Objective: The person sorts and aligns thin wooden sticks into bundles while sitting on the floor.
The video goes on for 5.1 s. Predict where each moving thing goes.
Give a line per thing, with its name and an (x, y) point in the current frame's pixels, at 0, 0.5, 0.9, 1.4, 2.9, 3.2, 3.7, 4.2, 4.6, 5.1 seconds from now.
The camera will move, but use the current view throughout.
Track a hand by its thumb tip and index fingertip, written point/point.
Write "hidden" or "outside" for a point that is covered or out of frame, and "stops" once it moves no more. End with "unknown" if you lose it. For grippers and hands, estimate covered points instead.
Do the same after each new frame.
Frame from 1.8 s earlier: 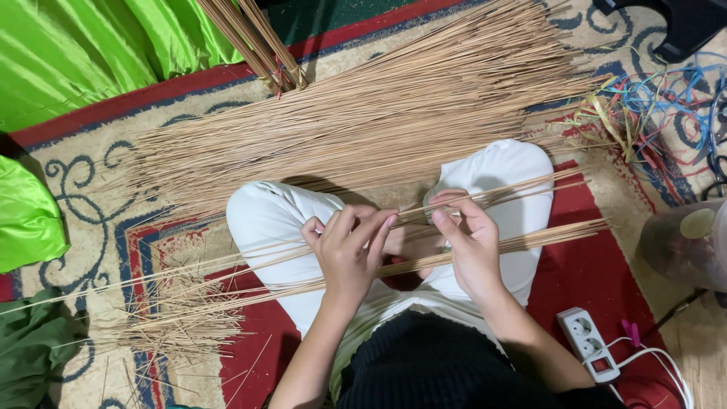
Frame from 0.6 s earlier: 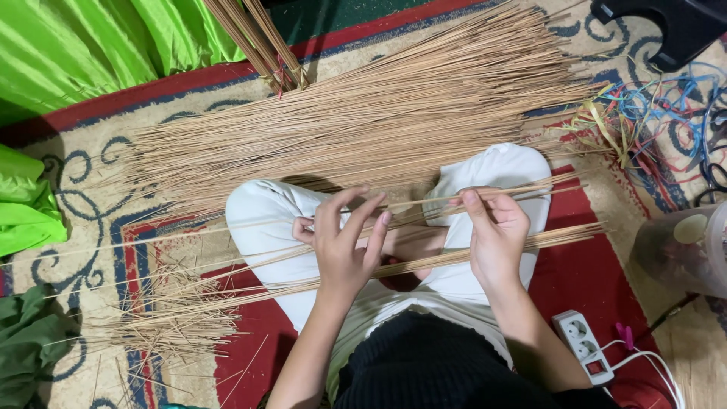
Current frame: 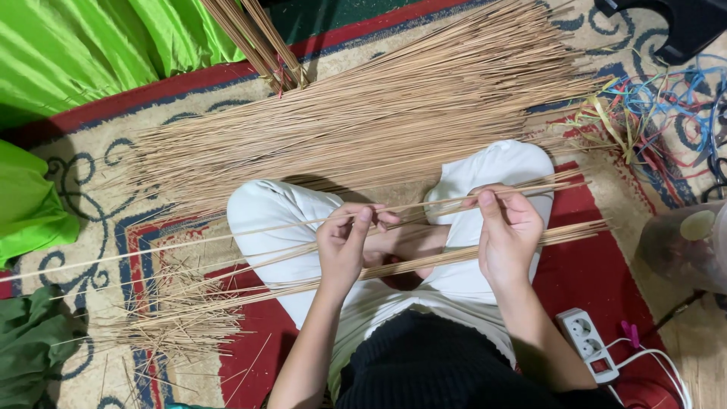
long thin wooden stick: (290, 225) (292, 233) (291, 228) (291, 222) (290, 236) (290, 228) (300, 217) (303, 231) (304, 232) (309, 236)
left hand: (372, 207)/(387, 208) (376, 210)/(389, 205) (372, 207)/(386, 204) (366, 201)/(383, 202) (386, 215)/(400, 217) (366, 209)/(384, 212) (349, 201)/(369, 207) (378, 213)/(386, 218) (379, 213)/(387, 220) (392, 215)/(397, 217)
right hand: (484, 191)/(480, 194) (450, 202)/(451, 198) (460, 197)/(458, 197) (477, 190)/(463, 192) (431, 212)/(442, 209) (465, 196)/(457, 201) (502, 190)/(491, 199) (488, 197)/(481, 209) (480, 197)/(479, 205) (437, 212)/(447, 209)

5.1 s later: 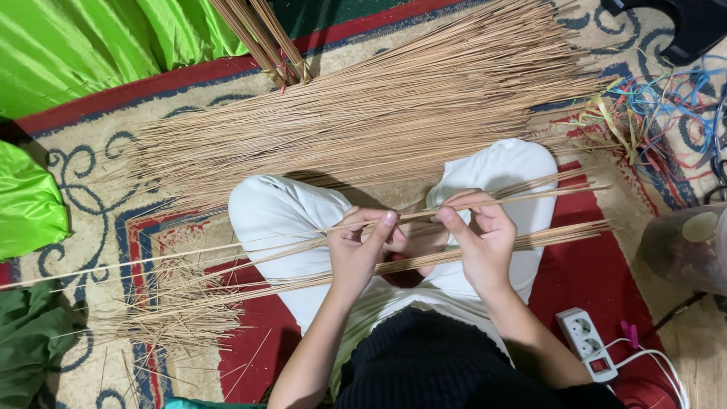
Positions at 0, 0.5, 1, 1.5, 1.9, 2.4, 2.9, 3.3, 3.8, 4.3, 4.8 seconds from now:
long thin wooden stick: (312, 232) (318, 223) (349, 231) (392, 208) (381, 213) (412, 188) (471, 187) (525, 212) (556, 203) (576, 203) (589, 213)
left hand: (396, 212)/(401, 215) (375, 208)/(392, 213) (402, 218)/(413, 214) (372, 207)/(383, 206) (382, 211)/(394, 207) (333, 190)/(340, 183) (364, 197)/(368, 196) (409, 217)/(411, 215) (383, 209)/(383, 205) (360, 204)/(365, 198) (389, 211)/(398, 206)
right hand: (442, 210)/(451, 207) (487, 196)/(466, 203) (444, 213)/(443, 215) (480, 200)/(465, 197) (477, 202)/(461, 202) (546, 179)/(534, 177) (512, 185)/(514, 186) (460, 213)/(463, 213) (491, 202)/(493, 205) (494, 197)/(495, 201) (458, 200)/(456, 210)

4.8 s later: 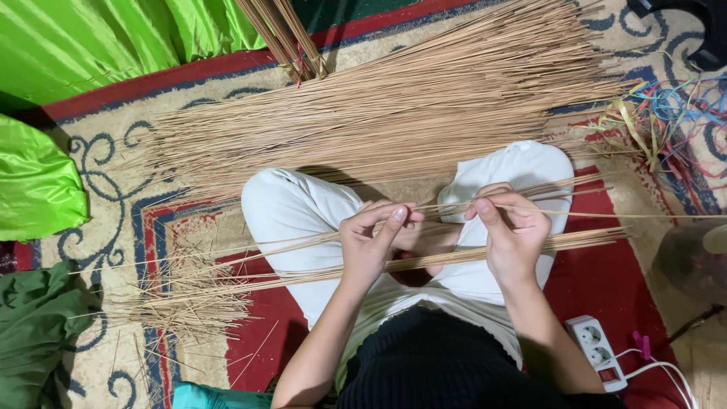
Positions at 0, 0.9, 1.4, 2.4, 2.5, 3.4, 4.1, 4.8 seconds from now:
long thin wooden stick: (613, 216) (601, 221) (602, 214) (581, 203) (576, 203) (520, 155) (548, 196) (496, 201)
left hand: (406, 206)/(415, 202) (358, 189)/(368, 188) (403, 207)/(401, 205) (418, 213)/(410, 202) (422, 214)/(417, 202) (352, 191)/(353, 183) (395, 204)/(397, 194) (396, 199)/(403, 194)
right hand: (476, 199)/(474, 208) (513, 195)/(508, 198) (493, 203)/(487, 212) (475, 202)/(471, 209) (468, 205)/(464, 211) (515, 189)/(515, 163) (479, 201)/(477, 196) (465, 202)/(469, 198)

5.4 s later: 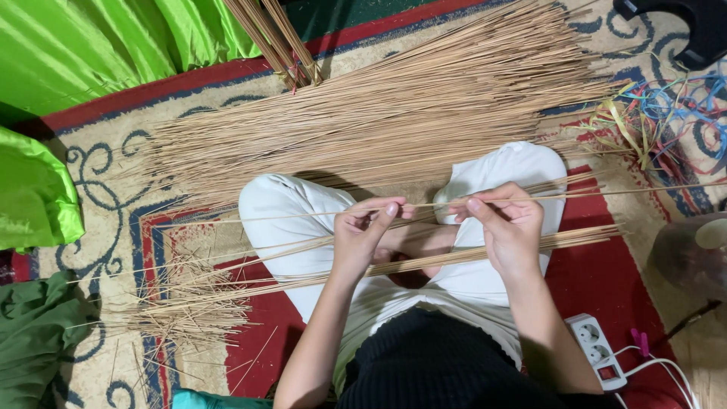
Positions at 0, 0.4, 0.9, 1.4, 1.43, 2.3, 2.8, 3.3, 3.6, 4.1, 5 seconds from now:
long thin wooden stick: (471, 201) (456, 201) (449, 192) (444, 202) (438, 202) (401, 192) (401, 208) (354, 200) (343, 209) (337, 210) (337, 213)
left hand: (400, 207)/(405, 198) (387, 200)/(397, 193) (350, 191)/(360, 184) (399, 203)/(409, 197) (399, 203)/(409, 197) (352, 189)/(363, 190) (409, 207)/(412, 203) (369, 196)/(373, 189) (397, 206)/(401, 196) (404, 210)/(406, 202) (409, 211)/(406, 203)
right hand: (470, 201)/(477, 199) (461, 199)/(464, 197) (510, 191)/(516, 186) (473, 202)/(479, 198) (473, 201)/(479, 198) (516, 183)/(519, 184) (462, 198)/(471, 202) (512, 183)/(495, 187) (497, 190)/(475, 193) (479, 198)/(460, 200) (458, 209)/(457, 203)

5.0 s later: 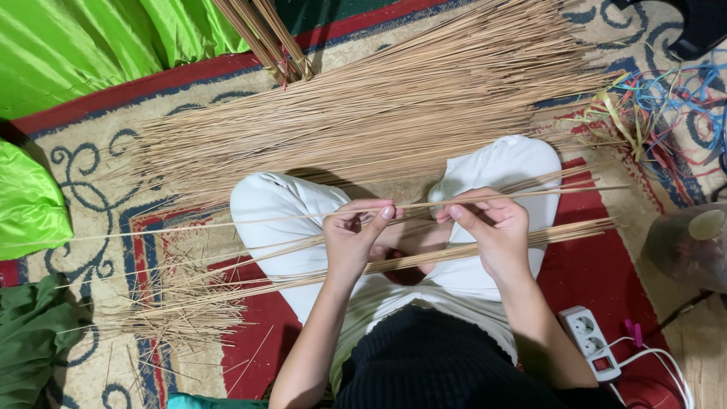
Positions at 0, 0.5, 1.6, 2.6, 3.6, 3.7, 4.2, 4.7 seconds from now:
long thin wooden stick: (327, 214) (333, 218) (324, 210) (313, 210) (297, 204) (298, 203) (287, 207) (277, 208)
left hand: (400, 210)/(397, 202) (396, 209)/(395, 198) (391, 205)/(390, 195) (392, 204)/(392, 197) (363, 192)/(375, 191) (361, 193)/(374, 191) (377, 197)/(395, 204) (372, 198)/(383, 194)
right hand: (450, 207)/(449, 201) (450, 202)/(450, 199) (450, 206)/(447, 196) (444, 207)/(468, 195) (512, 180)/(485, 180) (520, 181)/(484, 181) (501, 183)/(467, 190) (493, 185)/(473, 186)

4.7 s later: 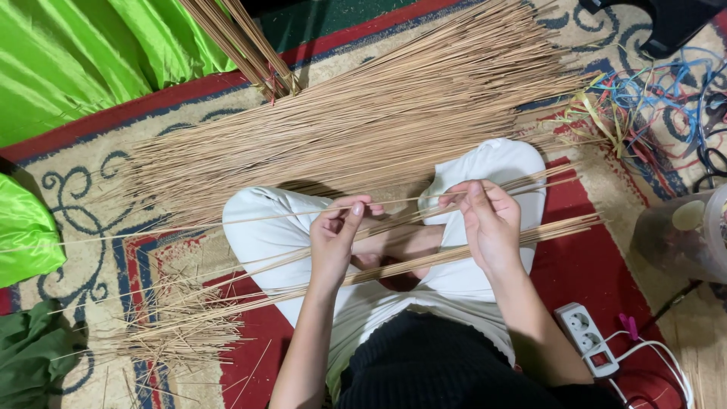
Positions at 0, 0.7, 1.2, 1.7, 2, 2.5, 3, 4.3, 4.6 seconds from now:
long thin wooden stick: (267, 218) (258, 208) (254, 215) (255, 209) (290, 208) (365, 192) (388, 174) hidden hidden
left hand: (360, 203)/(371, 200) (343, 201)/(356, 200) (357, 202)/(366, 193) (341, 198)/(356, 193) (355, 201)/(372, 199) (316, 197)/(317, 187) (342, 188)/(333, 181) (363, 235)/(360, 232) (357, 231)/(355, 230)
right hand: (477, 185)/(457, 187) (494, 172)/(469, 180) (475, 181)/(458, 185) (489, 180)/(475, 185) (457, 191)/(450, 194) (514, 170)/(501, 178) (522, 153)/(553, 164) (475, 195)/(474, 194) (480, 191)/(479, 192)

